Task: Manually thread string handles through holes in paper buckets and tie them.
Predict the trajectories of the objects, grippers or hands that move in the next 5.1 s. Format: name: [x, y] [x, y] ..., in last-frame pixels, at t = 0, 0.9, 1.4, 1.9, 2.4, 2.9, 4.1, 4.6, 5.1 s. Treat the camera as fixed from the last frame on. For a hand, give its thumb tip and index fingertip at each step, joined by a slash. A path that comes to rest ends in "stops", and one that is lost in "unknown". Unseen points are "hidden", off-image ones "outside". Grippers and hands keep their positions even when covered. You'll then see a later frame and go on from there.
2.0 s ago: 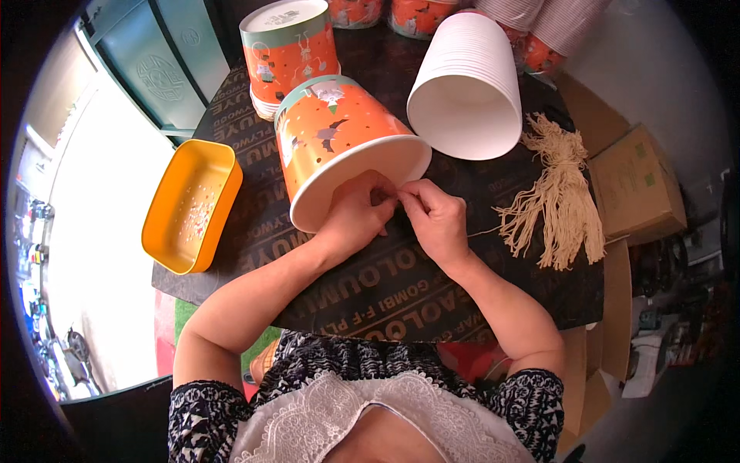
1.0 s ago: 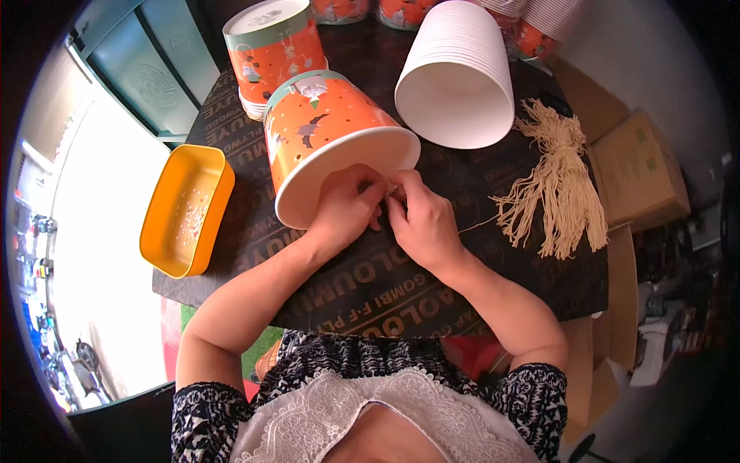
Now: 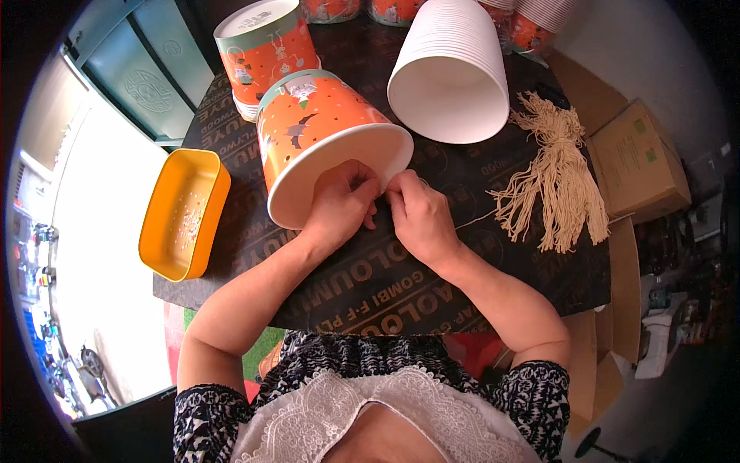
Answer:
left hand: [377, 181]/[376, 186] [368, 177]/[374, 179] [368, 188]/[369, 181] [373, 194]/[371, 189] [374, 195]/[372, 189] [374, 196]/[373, 193] [367, 194]/[368, 190] [372, 195]/[369, 190] [375, 195]/[373, 191]

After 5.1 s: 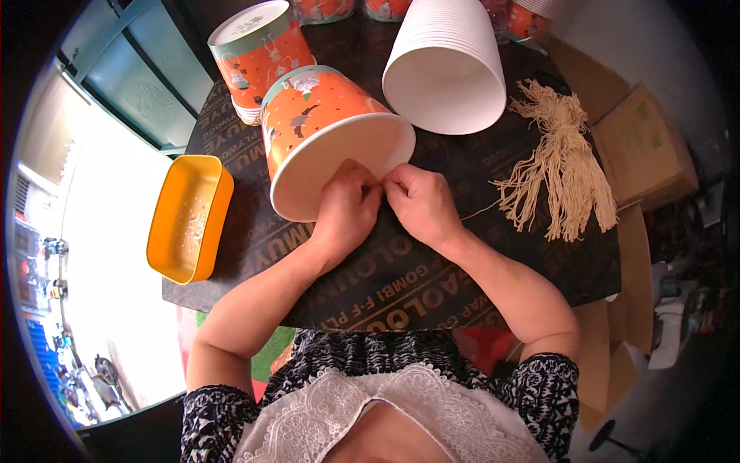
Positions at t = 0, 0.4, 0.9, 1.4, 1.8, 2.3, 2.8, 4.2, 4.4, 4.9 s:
orange printed paper bucket: [331, 138] [326, 139] [326, 140] [327, 131] [336, 126] [321, 141] [304, 181] [259, 176] [258, 177] [264, 178]
single beige string: [469, 216] [474, 214] [473, 215] [419, 183] [405, 203] [388, 178] [400, 253] [331, 297] stops
left hand: [374, 191]/[372, 187] [370, 186]/[368, 190] [368, 187]/[363, 195] [360, 180]/[358, 186] [374, 182]/[368, 188] [305, 232]/[289, 220] [253, 185]/[242, 190] [279, 242]/[297, 228] [275, 240]/[299, 234] [278, 236]/[303, 231]
right hand: [388, 181]/[390, 182] [397, 193]/[396, 187] [405, 203]/[398, 197] [404, 199]/[399, 195] [396, 167]/[406, 176] [393, 149]/[413, 160] [381, 181]/[397, 190] [419, 215]/[412, 197] [421, 221]/[419, 195] [435, 228]/[432, 193]

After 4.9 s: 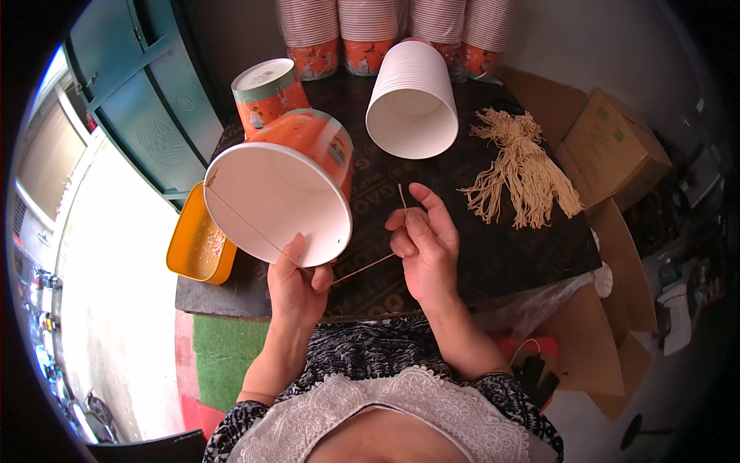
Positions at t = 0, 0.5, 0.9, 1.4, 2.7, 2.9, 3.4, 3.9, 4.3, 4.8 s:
orange printed paper bucket: [283, 188] [279, 191] [291, 186] [312, 188] [306, 194] [313, 191] [315, 188] [296, 181] [305, 177] [309, 171]
single beige string: [340, 280] [333, 281] [336, 285] [319, 279] [319, 277] [350, 281] [313, 284] [339, 245] [347, 245] [351, 238]
left hand: [293, 232]/[312, 232] [290, 234]/[305, 232] [301, 235]/[318, 237] [311, 242]/[334, 252] [313, 241]/[326, 235] [316, 234]/[329, 232] [337, 294]/[355, 291] [330, 218]/[336, 209] [340, 207]/[342, 204] [348, 204]/[346, 200]
right hand: [413, 211]/[408, 189] [407, 211]/[396, 211] [380, 233]/[376, 243] [357, 259]/[362, 277] [362, 247]/[357, 256] [365, 236]/[368, 254] [370, 226]/[374, 244] [356, 212]/[363, 221] [355, 207]/[360, 223] [357, 203]/[357, 214]

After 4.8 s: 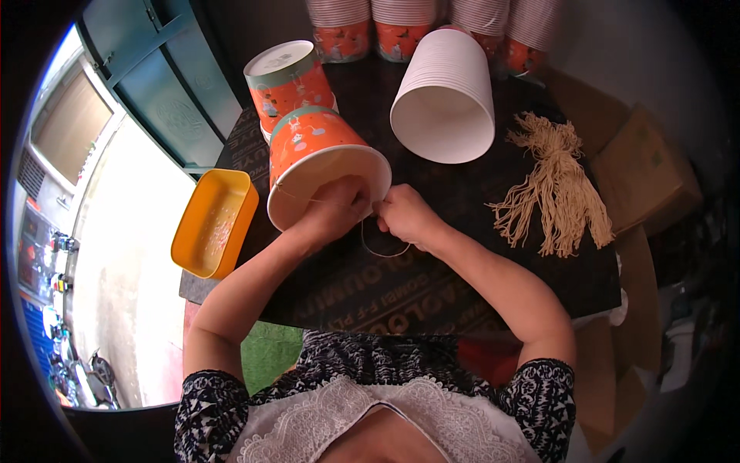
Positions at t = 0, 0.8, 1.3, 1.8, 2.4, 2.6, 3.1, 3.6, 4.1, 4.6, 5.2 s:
single beige string: [364, 242] [367, 230] [372, 230] [371, 225] [375, 227] [358, 221] [357, 221] [358, 207] [364, 226] [360, 223] [360, 220]
left hand: [365, 205]/[363, 200] [368, 197]/[364, 193] [368, 192]/[365, 192] [365, 192]/[362, 199] [372, 189]/[371, 198] [369, 191]/[368, 200] [374, 194]/[371, 202] [380, 207]/[376, 208] [370, 203]/[371, 204] [371, 205]/[369, 201] [375, 208]/[371, 202]
right hand: [375, 205]/[374, 216] [378, 200]/[379, 215] [377, 195]/[378, 208] [379, 197]/[381, 208] [379, 195]/[380, 210] [383, 212]/[389, 218] [384, 195]/[389, 199] [379, 193]/[385, 196] [389, 190]/[385, 181] [384, 199]/[379, 187] [381, 200]/[380, 192]

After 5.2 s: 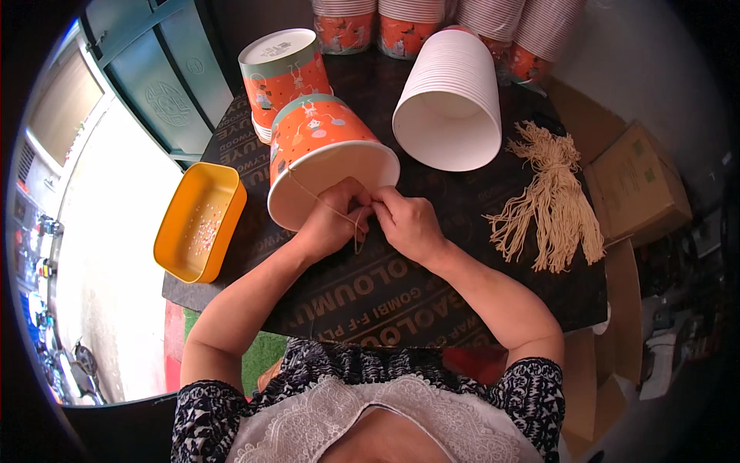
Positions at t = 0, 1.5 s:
single beige string: [354, 225] [339, 206]
right hand: [377, 205]/[376, 196] [361, 226]/[370, 226]

